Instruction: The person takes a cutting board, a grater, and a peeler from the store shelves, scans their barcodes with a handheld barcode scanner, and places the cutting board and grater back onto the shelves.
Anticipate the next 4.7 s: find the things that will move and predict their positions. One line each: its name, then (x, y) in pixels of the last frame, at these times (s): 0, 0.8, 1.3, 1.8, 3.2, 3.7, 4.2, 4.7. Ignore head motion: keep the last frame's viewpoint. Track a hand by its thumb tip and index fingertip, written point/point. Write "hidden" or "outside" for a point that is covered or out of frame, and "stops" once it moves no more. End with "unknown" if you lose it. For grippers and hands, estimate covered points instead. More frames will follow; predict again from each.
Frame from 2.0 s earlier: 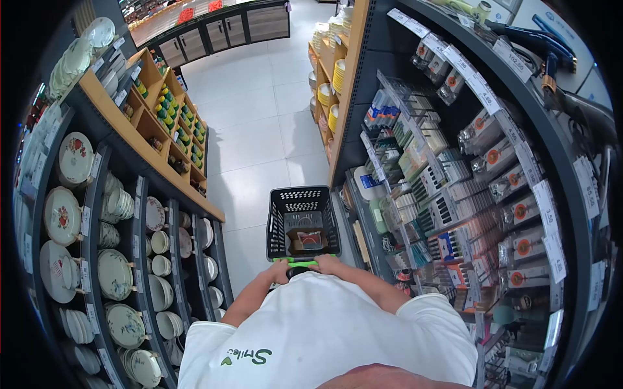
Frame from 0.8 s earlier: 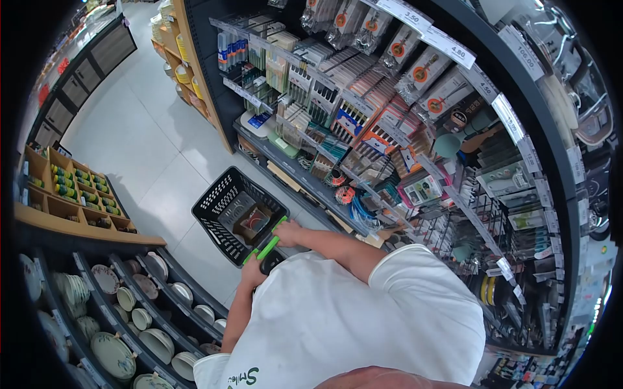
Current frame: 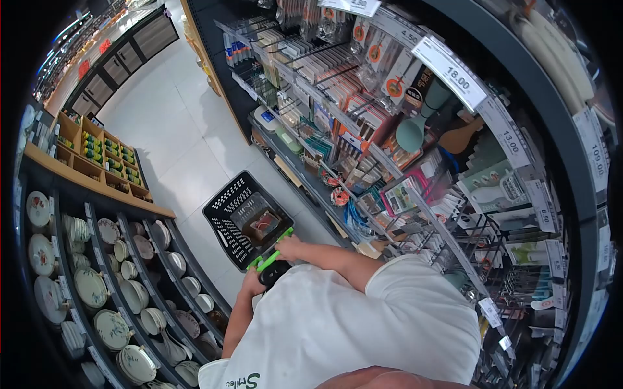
black shopping basket with green handle: (248, 220) (260, 235) (265, 245) (268, 257) (289, 257) (287, 258) stops
black handheld barcode scanner: (273, 273) (273, 288) (271, 297) (288, 301) (307, 310) stops
left hand: (269, 282)/(267, 268) (272, 297)/(267, 284) (269, 305)/(269, 292) (287, 312)/(281, 299) (305, 317)/(301, 306) stops
right hand: (278, 260)/(279, 250) (284, 273)/(287, 263) (286, 287)/(289, 275) (297, 292)/(301, 281) (315, 295)/(316, 286) stops

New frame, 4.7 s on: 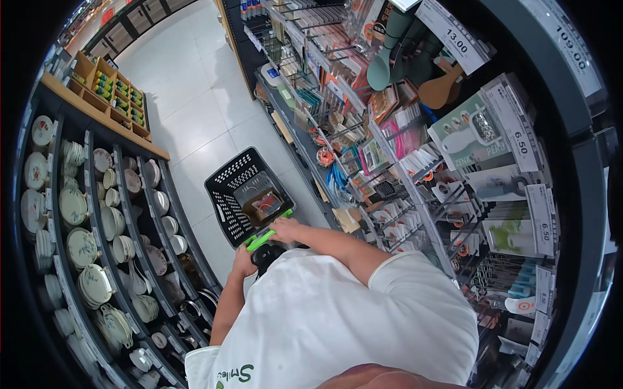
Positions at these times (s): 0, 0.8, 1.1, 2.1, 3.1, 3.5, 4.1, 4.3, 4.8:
black shopping basket with green handle: (249, 196) (249, 195) (246, 195) (261, 195) (257, 195) (255, 197) (193, 225) stops
packaged metal grater with pink handle: (373, 155) (373, 155) (373, 155) (371, 154) (364, 159) (341, 177) (281, 192) (253, 190) (227, 194)
black handheld barcode scanner: (264, 256) (263, 254) (264, 253) (259, 253) (258, 250) (258, 250) (232, 235) (216, 221) (198, 228)
left hand: (258, 262)/(256, 252) (257, 261)/(255, 249) (257, 259)/(255, 250) (259, 259)/(257, 247) (258, 259)/(254, 244) (258, 260)/(253, 242) (248, 247)/(243, 234) (239, 234)/(234, 220) (228, 235)/(215, 215)
right hand: (271, 238)/(273, 229) (284, 223)/(284, 206) (359, 180)/(372, 174) (363, 171)/(373, 170) (368, 171)/(366, 180) (350, 187)/(348, 197) (298, 186)/(290, 186) (273, 177)/(263, 176) (270, 213)/(257, 211)

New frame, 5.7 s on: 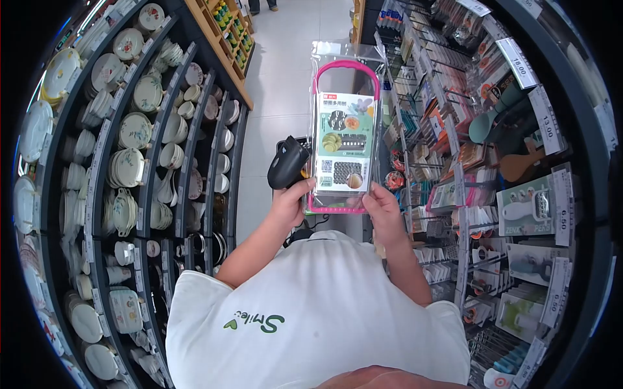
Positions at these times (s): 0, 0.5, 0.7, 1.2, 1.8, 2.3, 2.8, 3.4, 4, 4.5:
packaged metal grater with pink handle: (344, 136) (343, 133) (345, 134) (347, 133) (350, 137) (348, 138) (348, 139) (345, 135) (347, 134) (381, 155)
black handheld barcode scanner: (287, 163) (282, 162) (281, 162) (281, 165) (282, 169) (281, 169) (281, 168) (278, 169) (278, 173) (321, 207)
left hand: (310, 182)/(311, 162) (306, 179)/(313, 161) (306, 183)/(312, 163) (308, 187)/(313, 164) (309, 192)/(308, 173) (308, 191)/(313, 168) (307, 191)/(311, 171) (305, 191)/(308, 171) (306, 195)/(310, 171) (339, 218)/(346, 198)
right hand: (365, 197)/(355, 184) (368, 195)/(355, 182) (368, 197)/(356, 183) (369, 200)/(356, 186) (369, 205)/(356, 191) (368, 207)/(355, 192) (369, 208)/(356, 194) (367, 204)/(354, 190) (364, 200)/(353, 185) (381, 176)/(365, 168)

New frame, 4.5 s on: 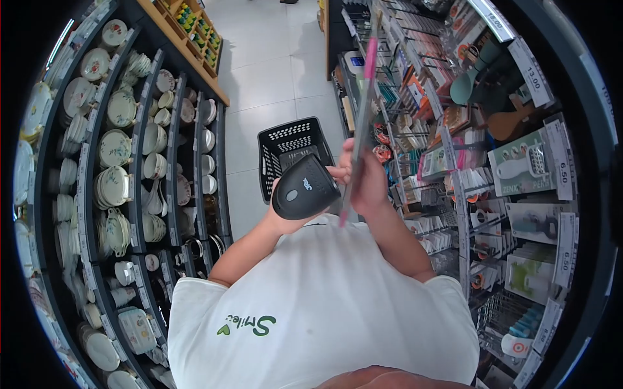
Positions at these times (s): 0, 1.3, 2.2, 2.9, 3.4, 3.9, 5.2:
packaged metal grater with pink handle: (360, 126) (365, 151) (366, 153) (336, 160) (264, 167) (236, 179) (212, 186)
black handheld barcode scanner: (305, 190) (274, 138) (301, 121) (244, 133) (189, 145) (169, 164) (160, 170)
left hand: (326, 198)/(329, 176) (284, 160)/(277, 146) (295, 155)/(291, 132) (270, 139)/(268, 121) (220, 151)/(211, 135) (190, 168)/(184, 154) (179, 176)/(173, 161)
right hand: (364, 148)/(345, 142) (374, 169)/(334, 197) (371, 168)/(334, 194) (337, 175)/(310, 209) (295, 191)/(281, 189) (276, 219)/(276, 215) (245, 230)/(251, 223)

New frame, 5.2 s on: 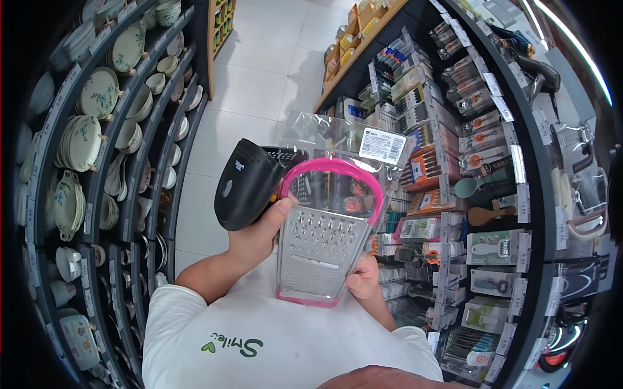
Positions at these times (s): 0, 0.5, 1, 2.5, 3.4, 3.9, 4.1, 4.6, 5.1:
packaged metal grater with pink handle: (324, 230) (330, 237) (341, 244) (338, 242) (332, 242) (335, 246) (335, 247) stops
black handheld barcode scanner: (246, 184) (256, 191) (267, 198) (264, 198) (257, 198) (260, 202) (261, 203) stops
right hand: (350, 280)/(333, 270) (356, 286)/(336, 271) (362, 291)/(342, 274) (360, 289)/(340, 270) (355, 290)/(335, 269) (356, 293)/(336, 272) stops

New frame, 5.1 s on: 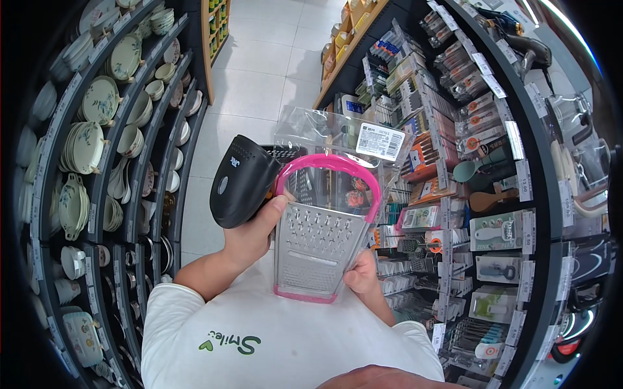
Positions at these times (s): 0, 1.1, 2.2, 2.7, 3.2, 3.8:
packaged metal grater with pink handle: (321, 227) (319, 223) (318, 220) (316, 220) (313, 219) (315, 209)
right hand: (347, 277)/(328, 257) (345, 274)/(326, 253) (345, 272)/(325, 253) (343, 273)/(324, 253) (342, 272)/(321, 252) (344, 259)/(326, 247)

